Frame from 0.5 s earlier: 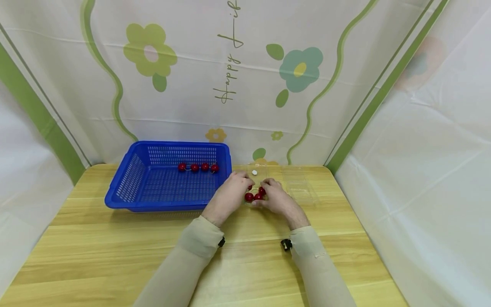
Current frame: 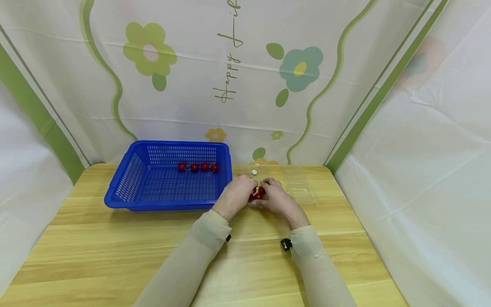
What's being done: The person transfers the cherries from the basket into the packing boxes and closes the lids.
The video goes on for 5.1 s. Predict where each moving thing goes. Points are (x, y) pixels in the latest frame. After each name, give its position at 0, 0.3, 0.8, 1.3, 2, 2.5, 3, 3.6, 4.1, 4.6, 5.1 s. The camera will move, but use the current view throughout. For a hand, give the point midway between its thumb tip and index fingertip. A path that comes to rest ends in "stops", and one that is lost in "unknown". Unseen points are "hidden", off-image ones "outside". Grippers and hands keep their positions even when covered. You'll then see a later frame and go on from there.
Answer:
clear plastic clamshell box with white sticker: (257, 186) (257, 186) (257, 186) (258, 186) (257, 187) (259, 190) (261, 194) stops
left hand: (253, 192) (253, 191) (254, 190) (255, 189) (252, 194) (250, 208) (255, 221) (254, 228) stops
right hand: (255, 193) (254, 194) (254, 194) (254, 195) (256, 195) (261, 200) (266, 206) (266, 203) (266, 183) (263, 174) (262, 172)

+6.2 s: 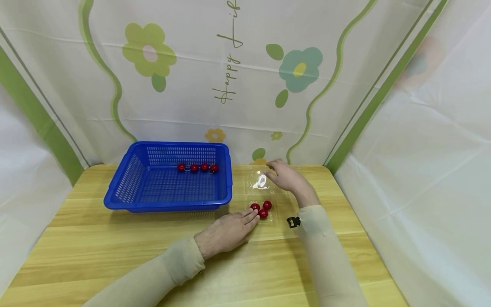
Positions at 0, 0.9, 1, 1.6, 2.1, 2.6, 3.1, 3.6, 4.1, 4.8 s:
clear plastic clamshell box with white sticker: (261, 198) (262, 199) (262, 200) (261, 204) (261, 206) (260, 207) (260, 209) (260, 209) (259, 208) (256, 206)
left hand: (253, 229) (253, 229) (253, 229) (253, 229) (252, 230) (245, 234) (238, 231) (243, 217) (247, 211) (244, 208)
right hand: (265, 168) (263, 180) (263, 181) (258, 188) (257, 194) (256, 199) (256, 206) (256, 207) (255, 206) (254, 203)

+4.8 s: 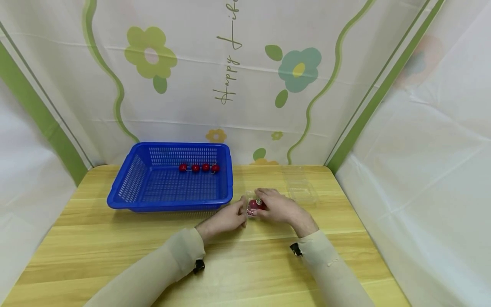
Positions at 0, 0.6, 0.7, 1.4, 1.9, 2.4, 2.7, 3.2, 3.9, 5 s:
right hand: (255, 203) (272, 199) (272, 202) (271, 202) (269, 202) (270, 203) (272, 202) (260, 203) (271, 202) (271, 201)

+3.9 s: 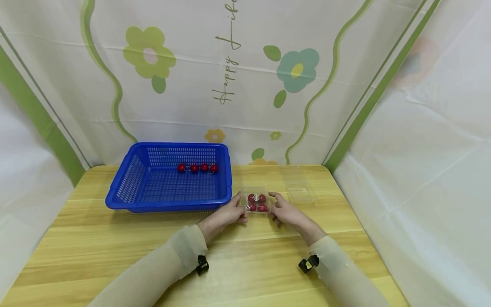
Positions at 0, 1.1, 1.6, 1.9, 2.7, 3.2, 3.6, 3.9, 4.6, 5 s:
clear plastic clamshell box with white sticker: (257, 202) (256, 199) (257, 200) (257, 201) (260, 203) (261, 201) (264, 197) (266, 192) (269, 181) (270, 177)
left hand: (241, 202) (241, 201) (242, 202) (242, 202) (245, 203) (249, 205) (252, 208) (252, 207) (240, 202) (228, 201)
right hand: (270, 202) (270, 201) (270, 199) (270, 200) (268, 200) (257, 206) (259, 202) (260, 196) (264, 185) (265, 180)

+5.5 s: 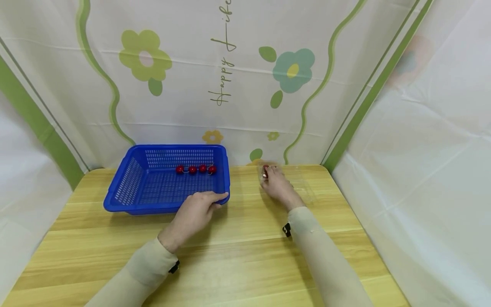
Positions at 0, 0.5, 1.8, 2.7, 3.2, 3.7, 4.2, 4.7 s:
empty clear plastic clamshell box: (298, 185) (298, 185) (297, 185) (292, 183) (280, 181) (266, 185) (253, 189) (246, 192)
right hand: (265, 174) (274, 178) (294, 191) (298, 188) (285, 188) (268, 194) (253, 199) (245, 202)

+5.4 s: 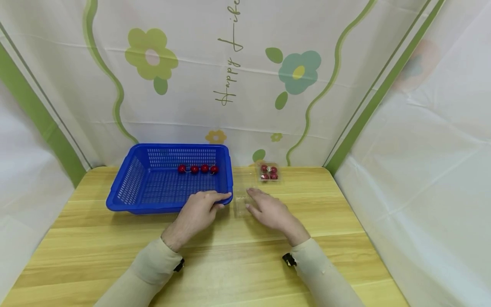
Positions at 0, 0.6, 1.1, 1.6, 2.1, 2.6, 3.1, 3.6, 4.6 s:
left hand: (227, 201) (226, 201) (227, 200) (220, 184) (217, 177) (219, 174) (219, 174) (220, 173) (219, 170)

